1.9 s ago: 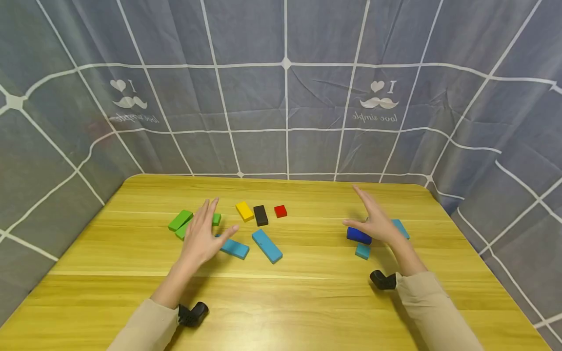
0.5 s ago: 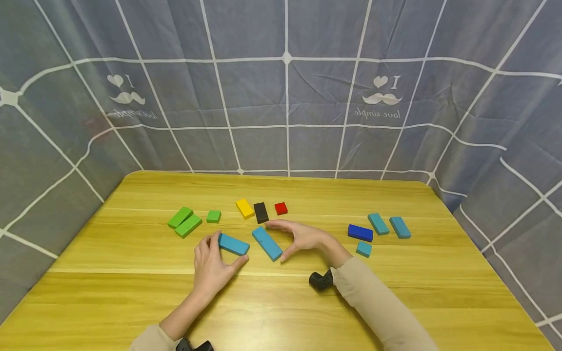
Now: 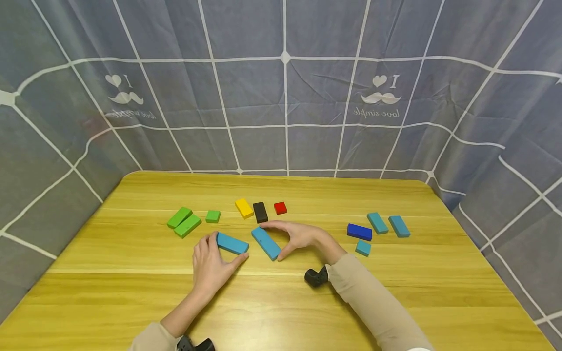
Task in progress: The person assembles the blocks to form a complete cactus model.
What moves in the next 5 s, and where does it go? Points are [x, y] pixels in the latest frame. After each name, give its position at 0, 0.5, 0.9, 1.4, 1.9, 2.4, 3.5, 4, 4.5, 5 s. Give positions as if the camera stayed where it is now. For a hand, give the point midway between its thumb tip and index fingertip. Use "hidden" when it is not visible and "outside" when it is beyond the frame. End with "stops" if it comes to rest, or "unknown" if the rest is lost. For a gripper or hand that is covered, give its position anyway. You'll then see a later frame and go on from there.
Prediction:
long light blue block: [266, 244] [265, 244] [265, 245] [267, 247] [290, 265] [305, 294] [309, 303] stops
long light blue block: [232, 244] [232, 243] [232, 243] [232, 243] [233, 243] [233, 243] [274, 238] [301, 246] [303, 249] [304, 253]
left hand: [228, 245] [228, 245] [228, 245] [227, 245] [228, 244] [229, 245] [270, 240] [298, 248] stops
right hand: [264, 242] [264, 243] [262, 244] [266, 246] [287, 264] [302, 293] [305, 304] stops

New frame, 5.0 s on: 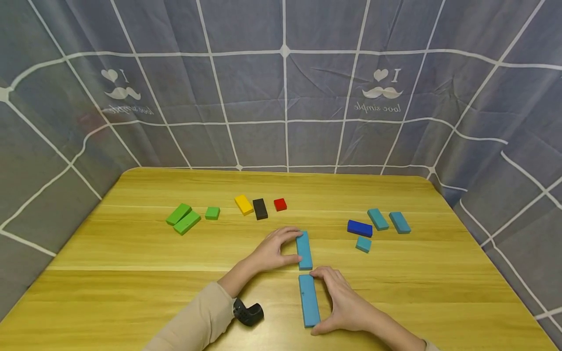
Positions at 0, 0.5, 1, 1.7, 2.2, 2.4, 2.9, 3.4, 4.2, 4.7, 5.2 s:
small light blue square block: [364, 245] [364, 245] [364, 245] [364, 245] [364, 245] [364, 245] [364, 245] [364, 245] [344, 226] [312, 223] [302, 228]
right hand: [305, 301] [305, 299] [305, 299] [305, 302] [305, 302] [305, 302] [338, 255] [364, 245] [343, 229] [311, 226] [301, 230]

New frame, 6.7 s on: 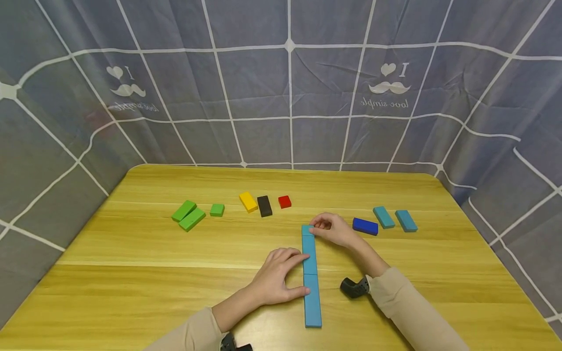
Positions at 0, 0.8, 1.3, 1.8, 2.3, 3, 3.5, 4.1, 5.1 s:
dark blue block: [365, 226] [365, 226] [365, 226] [364, 226] [337, 241] [329, 251] stops
right hand: [308, 229] [367, 221] [371, 229] [370, 229] [344, 244] [335, 252] [333, 254] [388, 213] [405, 221]

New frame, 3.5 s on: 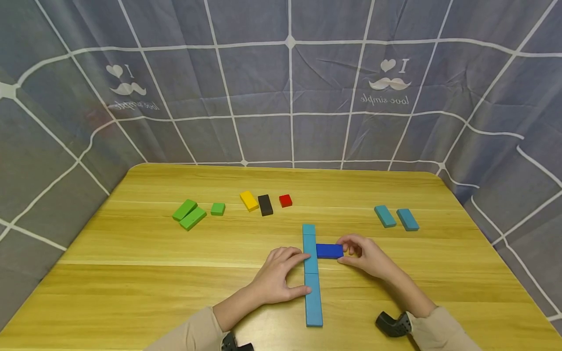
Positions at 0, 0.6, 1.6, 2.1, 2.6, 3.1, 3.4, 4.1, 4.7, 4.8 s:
medium light blue block: [407, 219] [407, 219] [408, 218] [407, 219] [393, 206] [352, 216] [340, 224] [337, 226] [335, 231] [335, 232]
right hand: [335, 253] [389, 211] [407, 219] [408, 220] [393, 207] [350, 218] [337, 225] [337, 223] [335, 228] [335, 229]

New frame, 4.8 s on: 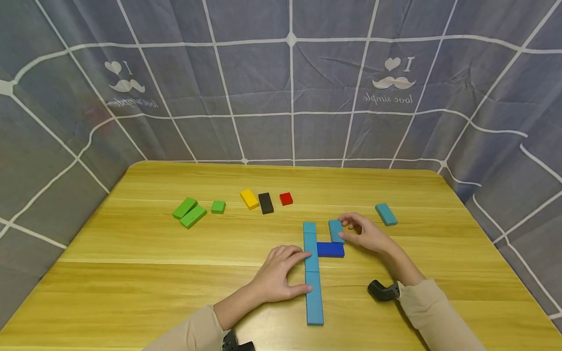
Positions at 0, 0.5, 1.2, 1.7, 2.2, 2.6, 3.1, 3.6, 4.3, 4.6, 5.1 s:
medium light blue block: [386, 214] [386, 214] [386, 214] [385, 215] [377, 208] [345, 205] [334, 207] stops
right hand: [336, 228] [338, 225] [384, 209] [386, 213] [377, 207] [346, 205] [333, 206] [332, 206] [332, 209] stops

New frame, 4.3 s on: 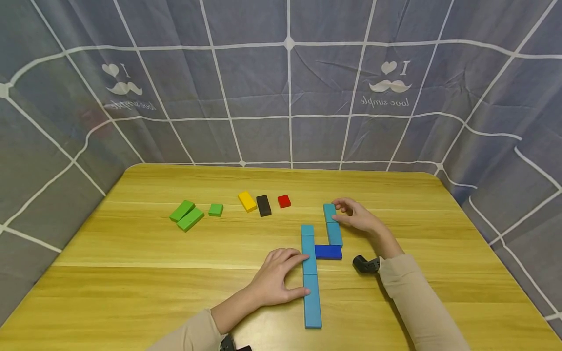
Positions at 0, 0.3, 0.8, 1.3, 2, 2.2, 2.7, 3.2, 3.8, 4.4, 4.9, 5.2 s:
black block: [263, 206] [263, 206] [263, 206] [263, 206] [263, 206] [263, 206] [263, 204] [263, 202] [298, 202] [304, 207] [304, 209] [306, 213]
left hand: [307, 274] [307, 274] [307, 274] [307, 274] [263, 211] [258, 204] [260, 205] [261, 202] [295, 203] [301, 208] stops
right hand: [330, 211] [331, 211] [333, 214] [332, 224] stops

